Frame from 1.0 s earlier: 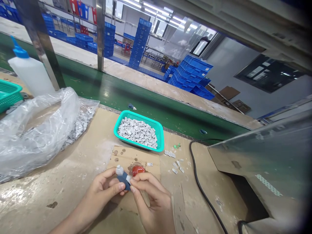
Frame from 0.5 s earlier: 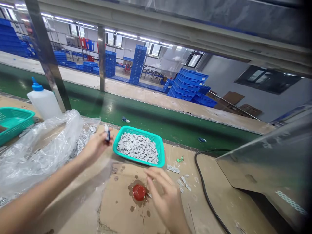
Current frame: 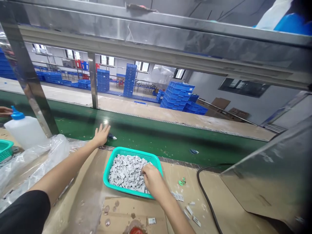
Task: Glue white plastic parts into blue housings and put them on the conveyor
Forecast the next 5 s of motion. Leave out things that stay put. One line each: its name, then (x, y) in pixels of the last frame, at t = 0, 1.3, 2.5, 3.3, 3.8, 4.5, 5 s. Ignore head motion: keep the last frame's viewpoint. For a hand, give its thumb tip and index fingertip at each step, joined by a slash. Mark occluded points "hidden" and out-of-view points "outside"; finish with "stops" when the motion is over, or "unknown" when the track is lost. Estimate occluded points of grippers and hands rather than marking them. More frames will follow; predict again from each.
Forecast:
blue housing with white tip: (112, 136) outside outside outside (113, 135) (98, 141) (98, 141)
blue housing with white tip: (195, 151) (195, 151) (195, 151) (195, 151) (195, 151) (135, 138) outside
left hand: (113, 134)/(112, 129) outside outside outside/(110, 219) (112, 138)/(113, 127) (139, 139)/(138, 137) outside
right hand: (149, 175)/(141, 175) outside outside outside (147, 178)/(139, 176) (148, 172)/(142, 171) outside

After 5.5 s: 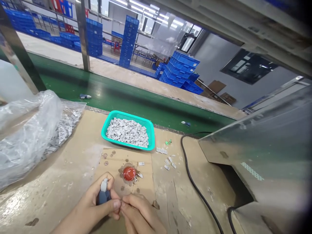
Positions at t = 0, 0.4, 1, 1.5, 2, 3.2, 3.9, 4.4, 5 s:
blue housing with white tip: (103, 193) (96, 187) (100, 181) (103, 183) (103, 188) hidden (91, 94) stops
blue housing with white tip: (186, 123) (186, 123) (186, 123) (186, 123) (186, 123) (186, 123) (124, 104) (113, 142) (97, 196)
small white plastic part: (129, 180) (133, 176) (130, 173) (116, 186) (112, 190) hidden hidden hidden hidden
left hand: (121, 200)/(110, 194) (109, 188)/(107, 178) (109, 186)/(112, 176) (111, 184)/(112, 179) (111, 191)/(112, 181) (125, 98)/(124, 94) (128, 107)/(130, 105) unknown
right hand: (128, 207)/(117, 209) (138, 183)/(133, 182) (133, 178)/(128, 178) (123, 194)/(118, 192) (119, 195)/(109, 198) (141, 135)/(136, 134) (140, 133)/(137, 134) unknown

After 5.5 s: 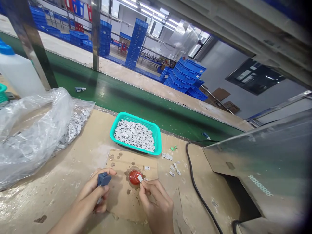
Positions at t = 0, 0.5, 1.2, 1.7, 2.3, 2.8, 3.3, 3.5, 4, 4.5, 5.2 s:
blue housing with white tip: (103, 181) (107, 184) (108, 188) (112, 195) (121, 197) (123, 201) (129, 178) (135, 134) (128, 98) stops
blue housing with white tip: (206, 135) (206, 135) (206, 135) (206, 135) (206, 135) (206, 135) (206, 135) (206, 135) (206, 135) (197, 109) (121, 153)
small white plastic part: (140, 178) (139, 177) (139, 176) (142, 175) (145, 184) (131, 198) hidden hidden hidden hidden hidden
left hand: (112, 183)/(113, 169) (113, 185)/(114, 170) (114, 189)/(118, 175) (116, 192)/(122, 175) (128, 201)/(127, 201) (131, 205)/(126, 210) (129, 174)/(132, 166) (127, 130)/(128, 128) (126, 101)/(125, 99) (171, 114)/(170, 114) (134, 164)/(134, 156)
right hand: (144, 184)/(140, 189) (144, 183)/(139, 188) (144, 184)/(140, 186) (148, 182)/(144, 183) (150, 190)/(148, 191) (140, 202)/(133, 206) (136, 192)/(125, 184) (148, 163)/(143, 150) (148, 137)/(144, 132) (153, 139)/(150, 136) (157, 165)/(156, 162)

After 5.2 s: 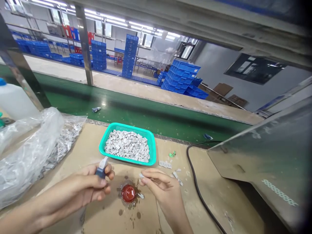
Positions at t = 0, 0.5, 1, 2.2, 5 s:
blue housing with white tip: (102, 168) (98, 209) (95, 214) (84, 207) (61, 85)
small white plastic part: (142, 175) (119, 213) (116, 222) (128, 193) hidden
left hand: (112, 180)/(114, 171) (119, 213)/(104, 215) (115, 220)/(101, 219) (99, 205)/(105, 191) unknown

